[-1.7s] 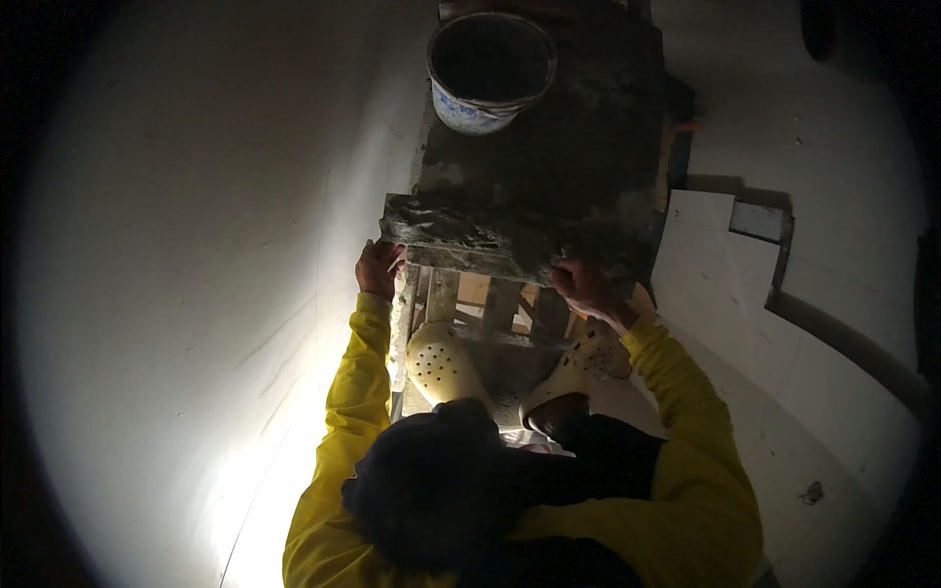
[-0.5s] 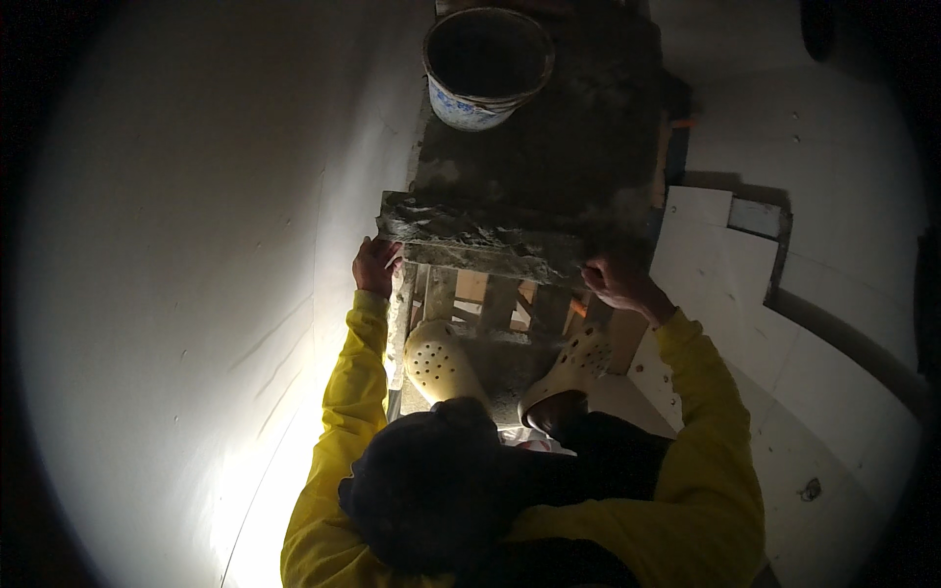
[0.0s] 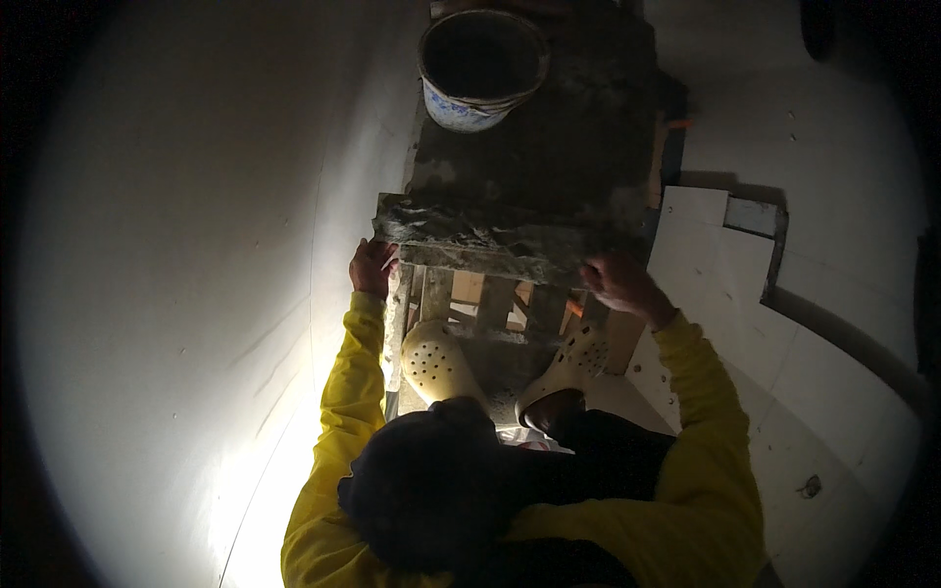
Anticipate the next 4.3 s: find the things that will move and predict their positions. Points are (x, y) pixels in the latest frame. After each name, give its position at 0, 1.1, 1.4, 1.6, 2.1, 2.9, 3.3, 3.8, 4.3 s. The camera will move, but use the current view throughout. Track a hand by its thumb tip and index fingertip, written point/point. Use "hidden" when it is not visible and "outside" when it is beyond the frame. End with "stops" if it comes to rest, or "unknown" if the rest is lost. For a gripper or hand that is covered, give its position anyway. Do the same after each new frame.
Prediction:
metal mason's trowel: (559, 250) (622, 264) (612, 169) (617, 102) (576, 126) (585, 262) (590, 262) (588, 261) (603, 262)
left hand: (362, 240)/(383, 235) (361, 240)/(382, 235) (353, 248)/(371, 243) (350, 258)/(368, 254) (353, 264)/(372, 258) (352, 235)/(369, 229) stops
right hand: (581, 270)/(595, 276) (636, 277)/(647, 290) (632, 204)/(637, 206) (640, 135)/(637, 124) (601, 147)/(607, 165) (596, 297)/(600, 283) (603, 300)/(606, 286) (606, 300)/(608, 295) (619, 282)/(627, 280)

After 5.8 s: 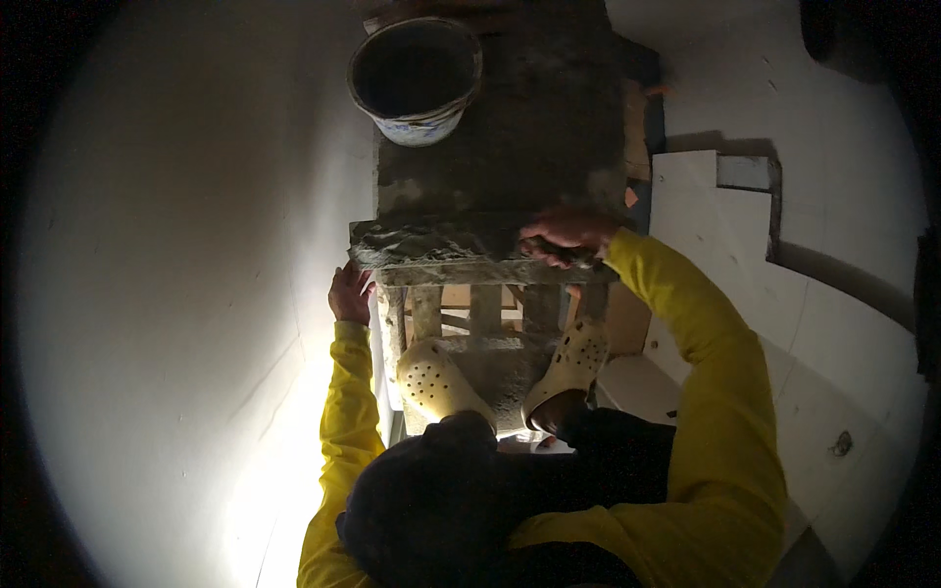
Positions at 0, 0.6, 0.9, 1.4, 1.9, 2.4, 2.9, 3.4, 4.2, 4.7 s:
metal mason's trowel: (507, 238) (627, 232) (628, 240) (609, 252) (584, 251) (537, 259) (562, 252) (590, 254) (644, 248) (648, 234)
right hand: (527, 235)/(537, 250) (648, 230)/(658, 245) (652, 266)/(653, 264) (625, 276)/(626, 272) (606, 271)/(615, 270) (567, 280)/(569, 270) (593, 272)/(597, 264) (619, 275)/(617, 263) (665, 276)/(666, 270) (673, 267)/(674, 253)

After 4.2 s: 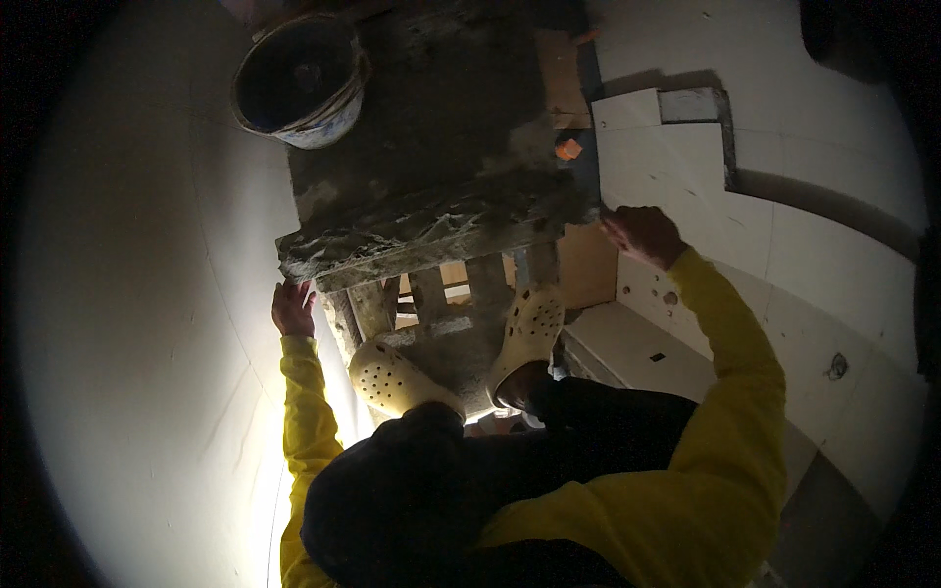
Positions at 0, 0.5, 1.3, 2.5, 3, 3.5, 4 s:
metal mason's trowel: (584, 204) (586, 189) (537, 89) (556, 208) (565, 212) (564, 220) (582, 207)
right hand: (612, 230)/(612, 223) (620, 218)/(618, 204) (576, 121)/(575, 112) (584, 245)/(583, 227) (589, 246)/(594, 239) (588, 242)/(592, 241) (609, 233)/(618, 235)

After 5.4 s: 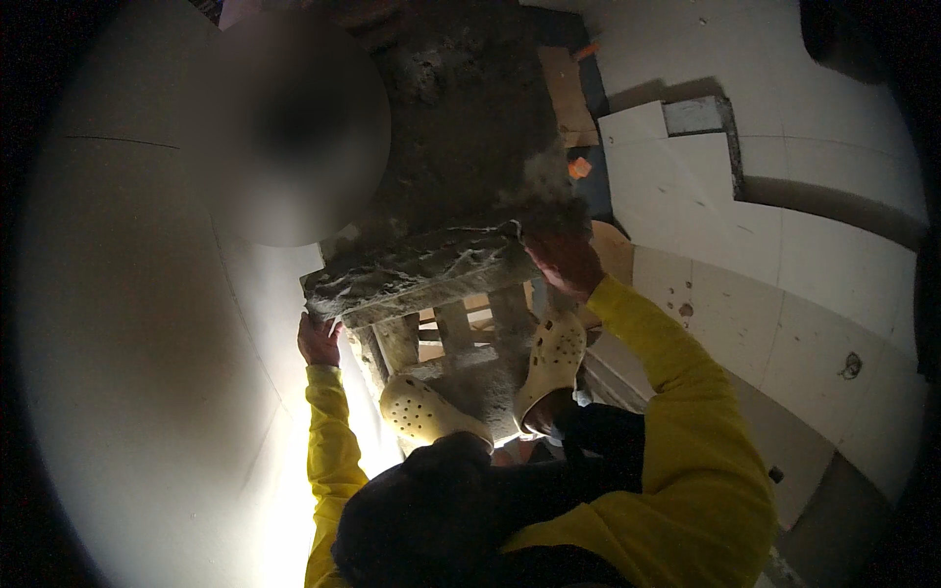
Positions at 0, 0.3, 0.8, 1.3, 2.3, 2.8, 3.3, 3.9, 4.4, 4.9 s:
metal mason's trowel: (509, 225) (581, 90) (496, 93) (585, 214) (555, 56) (558, 179) (570, 222) (478, 251) (486, 85) (510, 109)
right hand: (539, 250)/(536, 237) (597, 168)/(606, 159) (510, 153)/(510, 140) (623, 237)/(617, 219) (541, 129)/(538, 112) (597, 201)/(595, 185) (608, 241)/(597, 224) (501, 245)/(506, 236) (514, 116)/(519, 112) (548, 130)/(551, 123)

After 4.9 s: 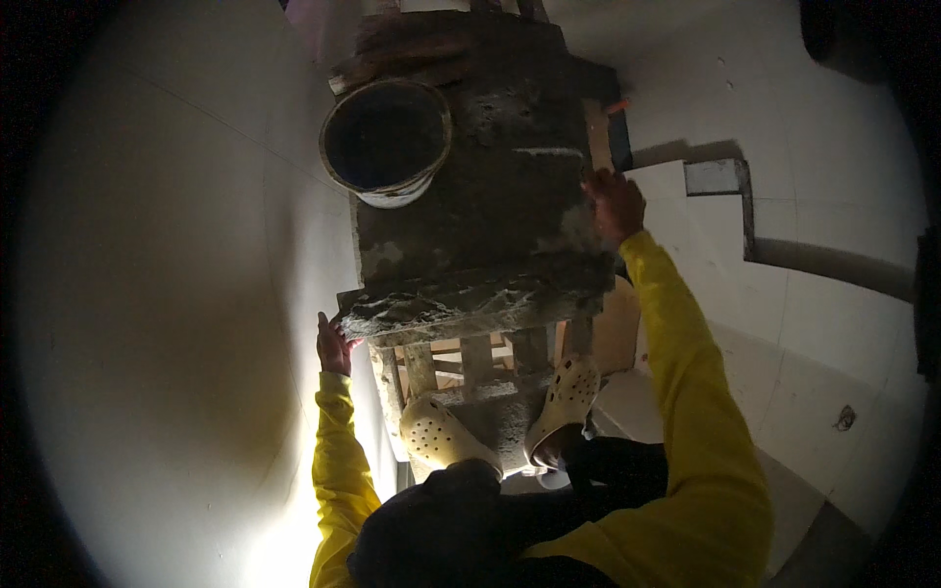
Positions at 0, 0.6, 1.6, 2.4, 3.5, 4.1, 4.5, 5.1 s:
metal mason's trowel: (556, 162) (543, 139) (460, 296) (433, 272) (473, 296) (450, 315) (395, 318) (401, 331)
right hand: (588, 186)/(591, 179) (562, 164)/(569, 160) (491, 324)/(481, 303) (480, 287)/(481, 280) (503, 315)/(514, 312) (476, 324)/(492, 327) (415, 332)/(432, 353) (419, 350)/(436, 357)

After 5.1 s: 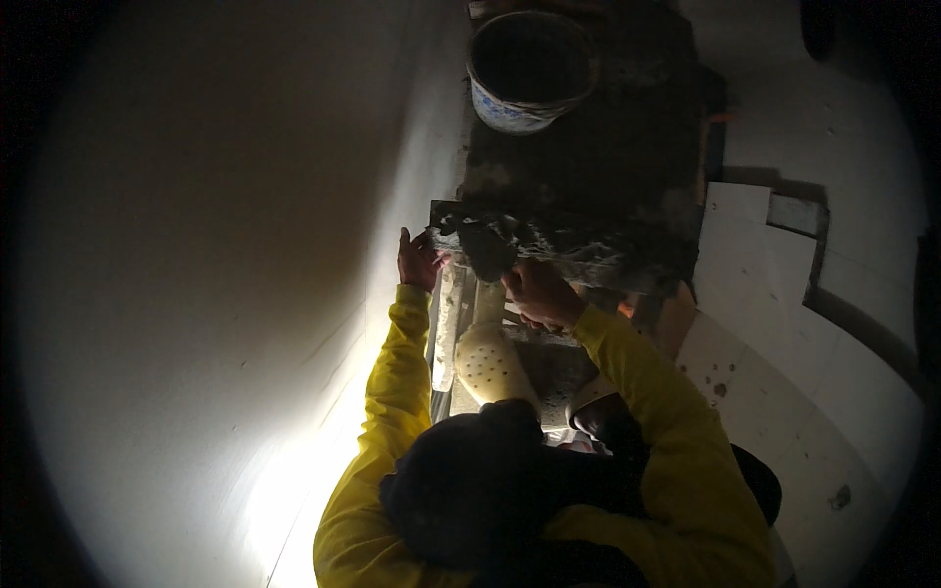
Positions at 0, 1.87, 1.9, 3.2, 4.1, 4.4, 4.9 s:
metal mason's trowel: (488, 254) (647, 269) (652, 271) (722, 270) (713, 278) (730, 278) (666, 206)
left hand: (401, 228)/(433, 227) (397, 226)/(422, 229) (396, 227)/(422, 230) (393, 224)/(417, 226) (392, 223)/(417, 226) (391, 224)/(415, 227) (388, 213)/(413, 220)
right hand: (503, 277)/(515, 289) (666, 290)/(678, 303) (670, 291)/(682, 305) (739, 292)/(746, 310) (732, 302)/(743, 308) (745, 298)/(749, 307) (683, 225)/(690, 243)

